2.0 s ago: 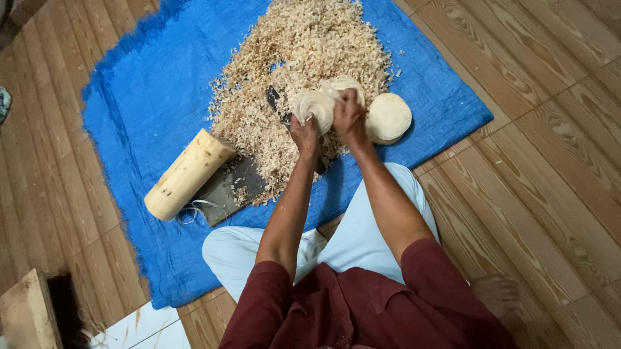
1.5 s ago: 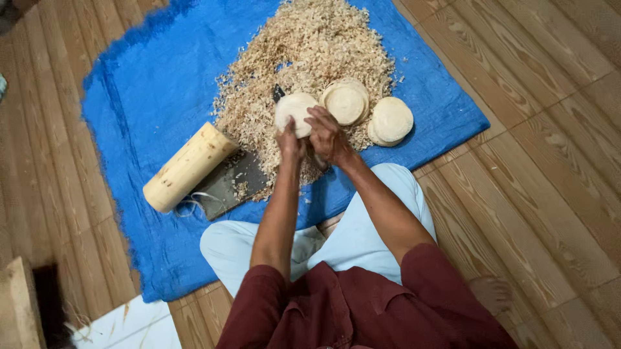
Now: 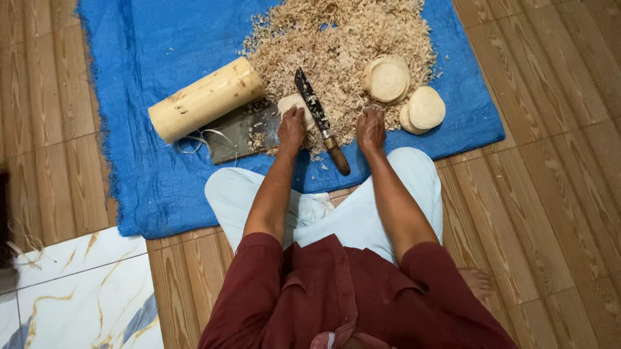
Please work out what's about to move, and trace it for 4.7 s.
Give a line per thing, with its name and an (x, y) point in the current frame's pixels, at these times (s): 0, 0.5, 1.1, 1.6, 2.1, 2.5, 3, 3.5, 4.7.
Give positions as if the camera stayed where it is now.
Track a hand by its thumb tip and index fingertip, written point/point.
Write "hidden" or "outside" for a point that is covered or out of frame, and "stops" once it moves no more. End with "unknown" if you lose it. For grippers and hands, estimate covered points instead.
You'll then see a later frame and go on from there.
long dark knife with wooden handle: (319, 116) (319, 116) (319, 110) (323, 113) (320, 124) (321, 120) (316, 107) (325, 134) (322, 130)
left hand: (300, 117)/(302, 108) (305, 121)/(294, 97) (307, 124)/(305, 109) (313, 115)/(311, 103) (306, 110)/(303, 103) (310, 117)/(308, 101) (308, 121)/(306, 106) stops
right hand: (361, 116)/(364, 110) (324, 103)/(325, 102) (332, 136)/(333, 127) (333, 146)/(340, 126) (334, 159)/(342, 140) (330, 155)/(340, 147) (324, 133)/(332, 129) (334, 163)/(344, 156) (334, 161)/(343, 155)

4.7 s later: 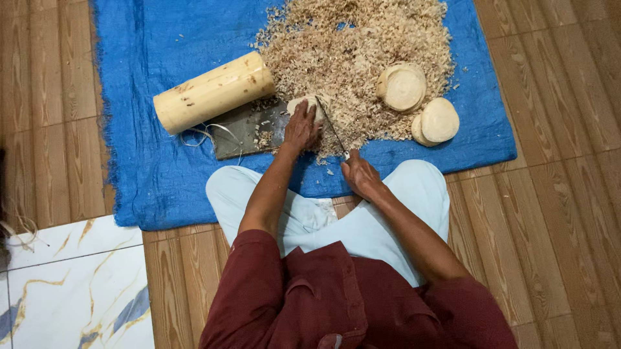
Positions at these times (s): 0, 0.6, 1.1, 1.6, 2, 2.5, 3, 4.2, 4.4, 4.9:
stack of pale round banana stem slices: (305, 108) (305, 106) (303, 110) (296, 111) (299, 112) (294, 114) stops
long dark knife with wooden handle: (336, 134) (319, 108) (324, 117) (321, 129) (313, 110) (321, 140) (321, 133) (318, 135) (313, 117) (319, 143)
left hand: (319, 122)/(313, 106) (316, 122)/(312, 105) (313, 120)/(300, 99) (312, 124)/(304, 106) (311, 123)/(302, 110) (309, 127)/(304, 116) (308, 128)/(303, 112) (307, 130)/(302, 115) (306, 129)/(299, 113) (303, 130)/(301, 119)
right hand: (343, 165)/(352, 159) (327, 139)/(336, 133) (332, 148)/(342, 143) (330, 161)/(339, 154) (320, 140)/(329, 134) (328, 167)/(338, 161) (328, 161)/(338, 156) (326, 163)/(334, 156) (319, 149)/(328, 144) (326, 169)/(336, 163)

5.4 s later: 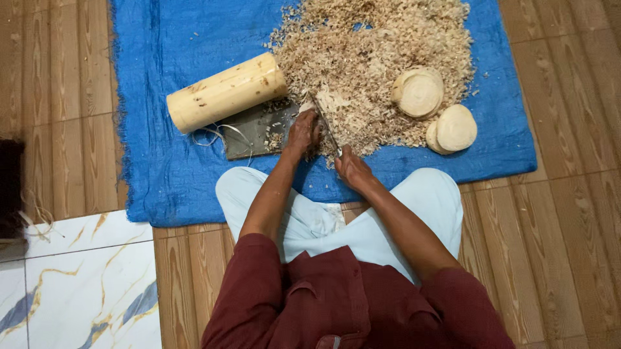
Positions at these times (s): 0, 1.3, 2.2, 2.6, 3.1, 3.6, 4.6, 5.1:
stack of pale round banana stem slices: (307, 109) (303, 111) (302, 113) (302, 113) (301, 114) (299, 111) (299, 110) (295, 103)
long dark knife with wooden handle: (330, 134) (328, 133) (331, 148) (320, 128) (322, 128) (326, 140) (327, 151) (315, 129)
left hand: (318, 126)/(315, 113) (315, 126)/(314, 119) (312, 127)/(310, 124) (315, 129)/(313, 122) (310, 128)/(307, 120) (311, 125)/(308, 116) (308, 130)/(307, 124) (305, 132)/(301, 122)
right hand: (334, 158)/(344, 152) (336, 159)/(344, 152) (341, 174)/(350, 168) (326, 151)/(335, 146) (332, 152)/(342, 148) (337, 168)/(346, 161) (336, 177)/(345, 170) (325, 156)/(333, 152)

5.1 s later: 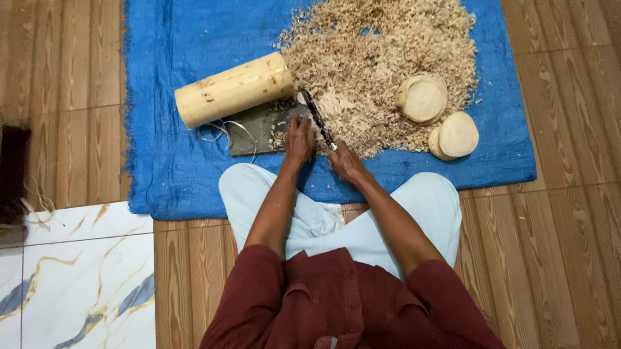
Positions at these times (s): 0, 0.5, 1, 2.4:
long dark knife with wooden handle: (322, 126) (338, 106) (329, 108) (352, 103)
left hand: (312, 128)/(308, 119) (322, 126)/(315, 118) (316, 121)/(314, 119) (332, 120)/(330, 110)
right hand: (330, 153)/(338, 150) (339, 146)/(350, 138) (332, 148)/(341, 144) (354, 141)/(363, 137)

